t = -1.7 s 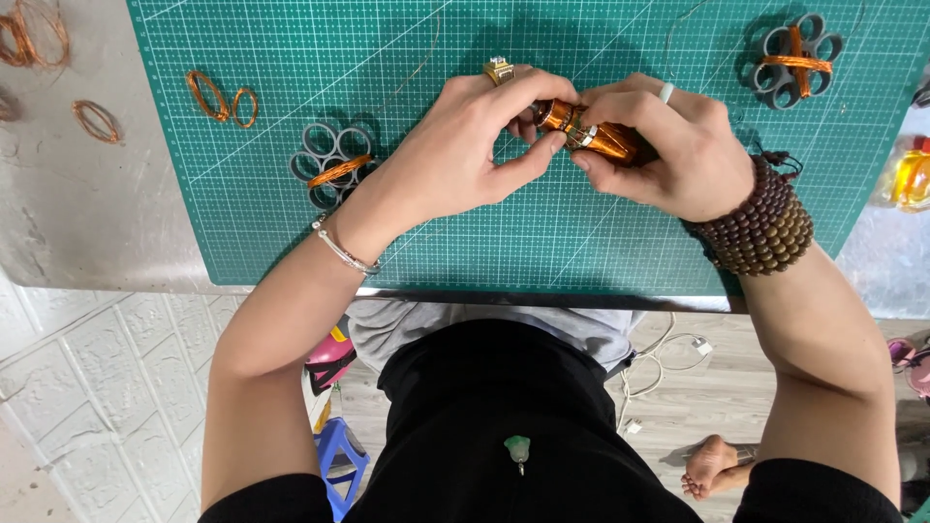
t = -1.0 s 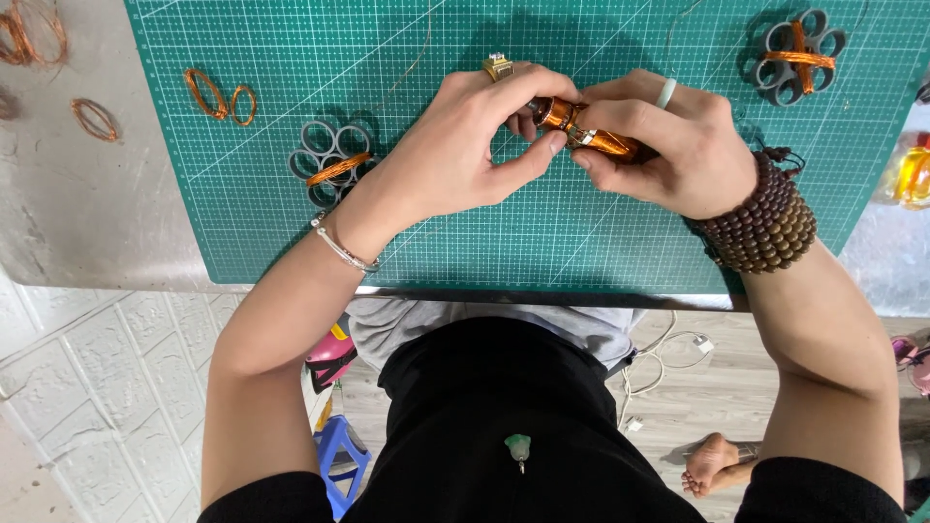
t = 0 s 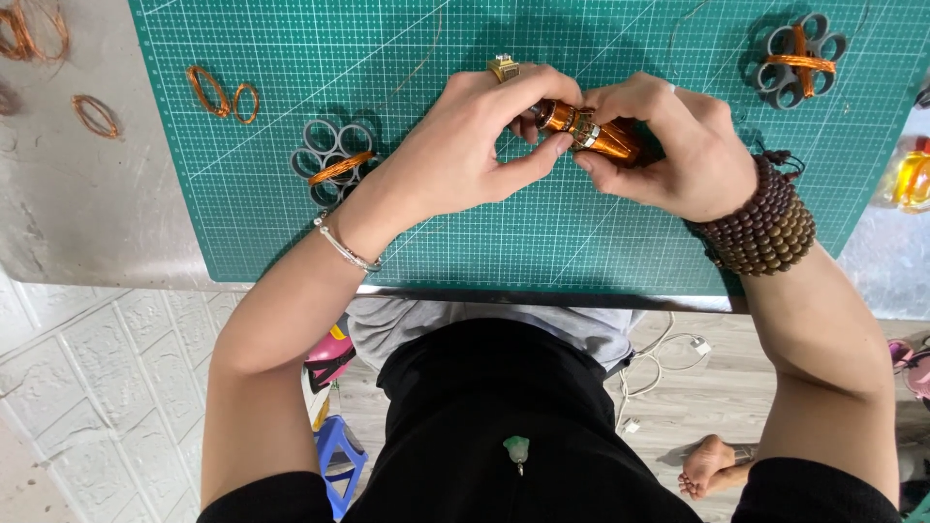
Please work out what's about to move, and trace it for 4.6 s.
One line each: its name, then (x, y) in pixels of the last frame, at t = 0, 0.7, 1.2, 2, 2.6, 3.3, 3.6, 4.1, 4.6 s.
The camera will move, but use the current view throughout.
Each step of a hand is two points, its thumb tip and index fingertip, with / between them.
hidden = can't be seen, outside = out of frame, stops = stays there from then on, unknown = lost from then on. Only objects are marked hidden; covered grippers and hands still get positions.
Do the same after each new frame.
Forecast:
copper wire-wrapped tapered cylinder: (596, 135) (597, 140) (597, 138) (577, 90) (577, 73) stops
gray tube-cluster spool with copper wire: (333, 161) (333, 161) (333, 161) (333, 161) (333, 161) (333, 161) (347, 170) (349, 209) (351, 225)
thin copper wire strand: hidden hidden hidden hidden hidden hidden hidden (394, 236) (437, 282)
left hand: (569, 139)/(583, 112) (568, 141)/(579, 122) (566, 144)/(583, 118) (539, 96)/(541, 66) (518, 48)/(515, 35) (331, 193)/(299, 132) (354, 193)/(349, 177) (373, 235)/(368, 230) (379, 269)/(366, 246)
right hand: (580, 162)/(604, 115) (580, 161)/(582, 132) (582, 160)/(581, 130) (629, 76)/(639, 50) (754, 25)/outside (731, 9)/(737, 1) (665, 78)/(658, 81) (397, 236)/(407, 230) (487, 309)/(496, 295)

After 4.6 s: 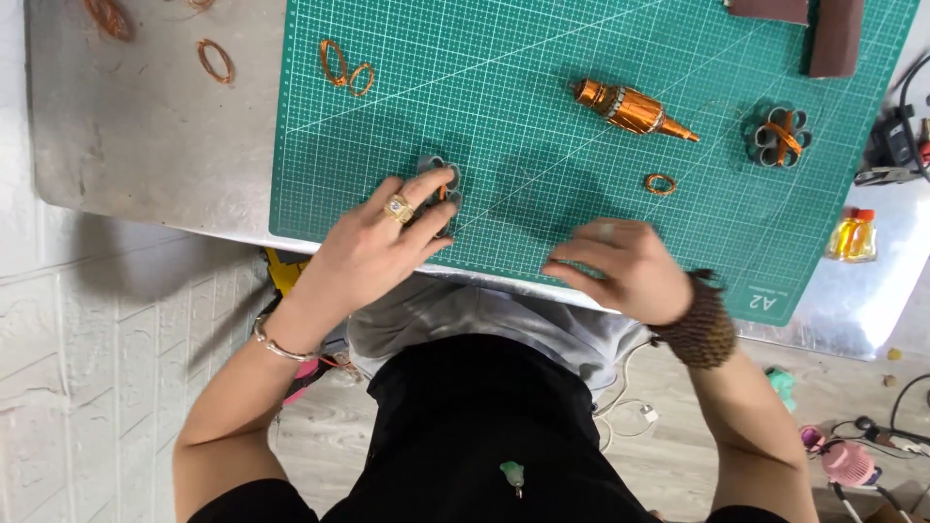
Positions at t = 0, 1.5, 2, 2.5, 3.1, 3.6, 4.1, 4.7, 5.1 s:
copper wire-wrapped tapered cylinder: (634, 110) (634, 110) (634, 110) (634, 110) (634, 110) (634, 110) (634, 110) (626, 110) (616, 130)
gray tube-cluster spool with copper wire: (437, 189) (451, 151) (440, 151) (446, 156) stops
thin copper wire strand: (501, 250) hidden hidden hidden (614, 236) (661, 221) (689, 251) (632, 208) (596, 181)
left hand: (448, 235)/(448, 208) (485, 155)/(465, 150) (485, 190)/(457, 146) (656, 212)/(673, 166) (566, 239)/(561, 246) (507, 228)/(506, 228) (672, 264)/(668, 248) (585, 45)/(558, 82) (588, 77)/(604, 66)

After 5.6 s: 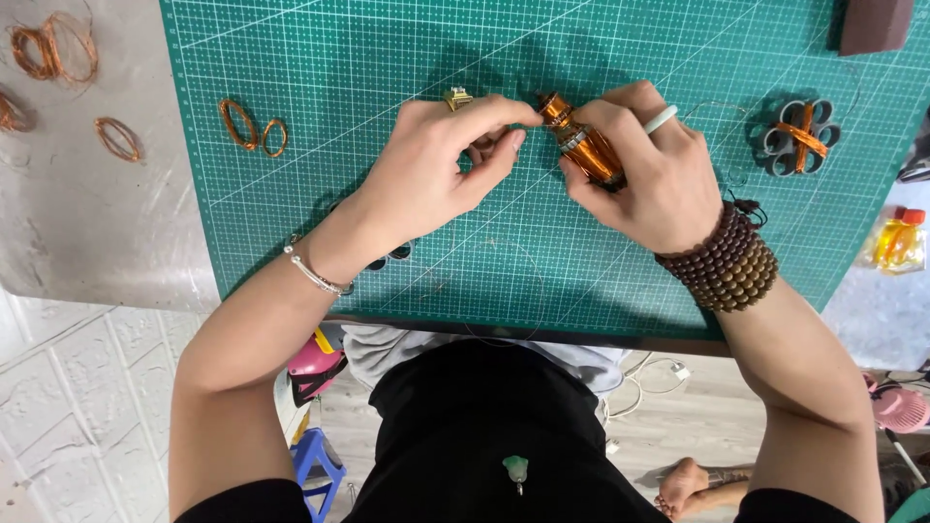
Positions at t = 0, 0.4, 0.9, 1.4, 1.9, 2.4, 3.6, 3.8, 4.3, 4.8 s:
copper wire-wrapped tapered cylinder: (587, 150) (588, 150) (585, 153) (577, 162) (574, 169) (573, 171) stops
thin copper wire strand: (494, 218) (500, 223) (505, 225) (507, 219) (515, 217) (514, 223) (518, 230) (520, 228) (517, 225) hidden
left hand: (522, 135)/(539, 127) (520, 134)/(534, 127) (510, 131)/(537, 127) (530, 134)/(532, 124) (515, 128)/(539, 132) (527, 129)/(528, 141) (522, 135)/(517, 148) (518, 135)/(518, 150) (513, 136)/(511, 150) (489, 105)/(483, 108)
right hand: (562, 157)/(584, 115) (564, 155)/(583, 115) (560, 158)/(583, 117) (556, 158)/(567, 130) (553, 163)/(560, 138) (554, 165)/(560, 141) (547, 169)/(562, 140) (546, 168)/(558, 143) stops

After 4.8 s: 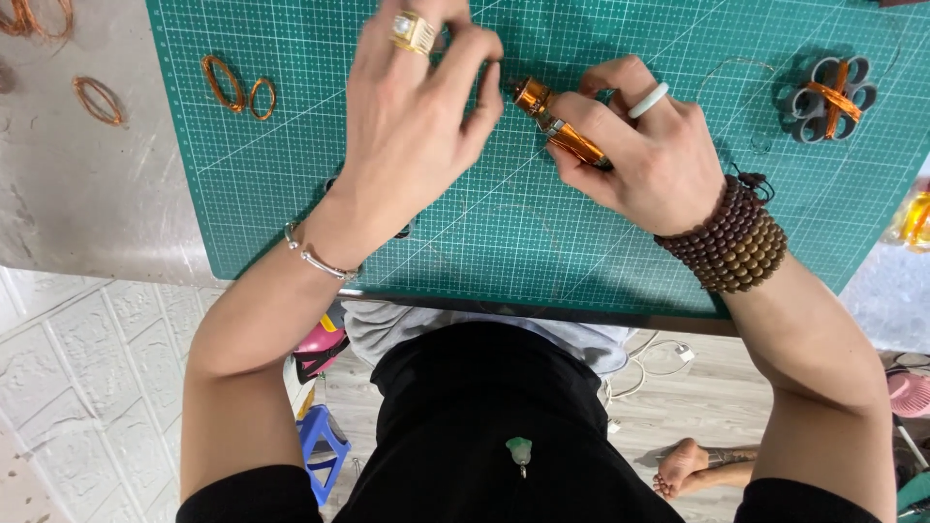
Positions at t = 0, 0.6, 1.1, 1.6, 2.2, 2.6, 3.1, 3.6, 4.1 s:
copper wire-wrapped tapered cylinder: (574, 139) (603, 146) (553, 159) (556, 168) (557, 173) (557, 153) (534, 148) stops
thin copper wire strand: hidden hidden (597, 130) (583, 146) (587, 152) (582, 158) (577, 161) (569, 159) (577, 157)
left hand: (491, 58)/(484, 60) (566, 128)/(597, 95) (559, 131)/(580, 117) (572, 144)/(584, 138) (577, 150)/(584, 151) (577, 146)/(611, 114) (563, 160)/(562, 159) (562, 162)/(559, 153) (563, 157)/(554, 154)
right hand: (551, 134)/(560, 108) (563, 152)/(611, 107) (613, 127)/(613, 126) (592, 146)/(600, 130) (595, 143)/(615, 137) (588, 150)/(610, 143) (590, 149)/(605, 153) (574, 153)/(586, 152) (595, 145)/(602, 150)

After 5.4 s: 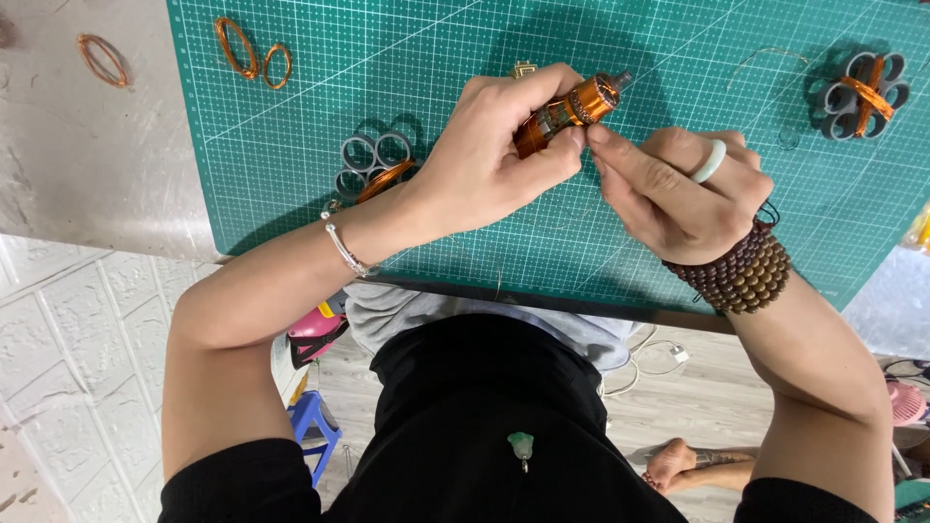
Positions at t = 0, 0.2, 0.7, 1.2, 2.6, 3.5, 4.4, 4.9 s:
left hand: (584, 133)/(573, 136) (580, 131)/(579, 130) (577, 132)/(570, 129) (594, 138)/(586, 137) (592, 123)/(607, 115) (591, 137)/(614, 101) (589, 140)/(627, 82) (584, 125)/(626, 69)
right hand: (600, 154)/(601, 133) (599, 152)/(599, 130) (616, 143)/(602, 132) (607, 136)/(611, 133) (607, 125)/(619, 127) (608, 135)/(616, 135) (606, 137)/(609, 144) (596, 143)/(614, 135)

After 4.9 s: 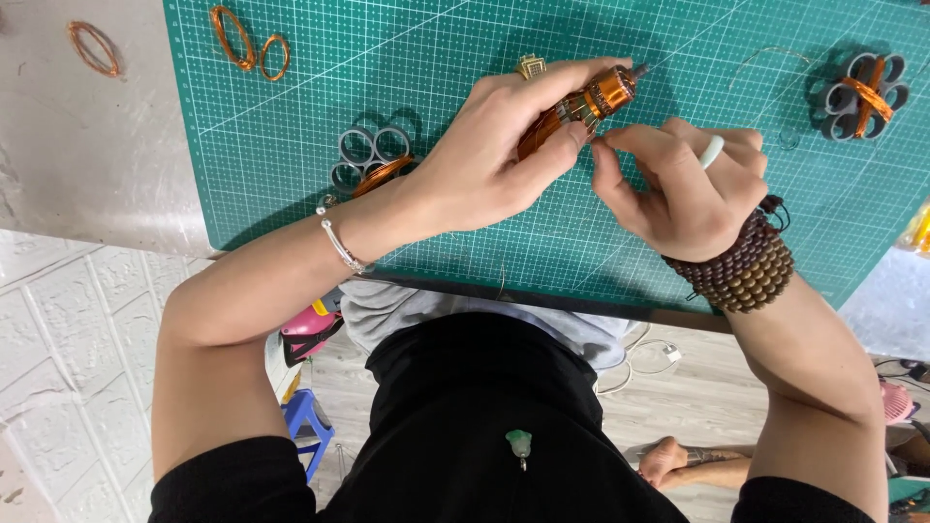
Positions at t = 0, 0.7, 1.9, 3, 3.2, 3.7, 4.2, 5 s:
copper wire-wrapped tapered cylinder: (557, 122) (559, 122) (562, 121) (560, 130) (560, 132) (561, 134) (557, 135) (558, 145)
thin copper wire strand: (596, 135) (600, 125) (611, 130) (609, 140) (602, 146) (600, 155) (601, 154) (597, 164)
left hand: (589, 123)/(632, 67) (590, 127)/(631, 67) (601, 127)/(627, 84) (600, 141)/(597, 143) (598, 146)/(606, 138) (603, 131)/(608, 145) (604, 137)/(613, 141) (589, 165)/(570, 168)
right hand: (600, 142)/(618, 134) (606, 131)/(628, 124) (614, 121)/(629, 130) (617, 142)/(633, 135) (608, 150)/(618, 144) (610, 145)/(623, 147) (624, 137)/(628, 149) (601, 162)/(620, 160)

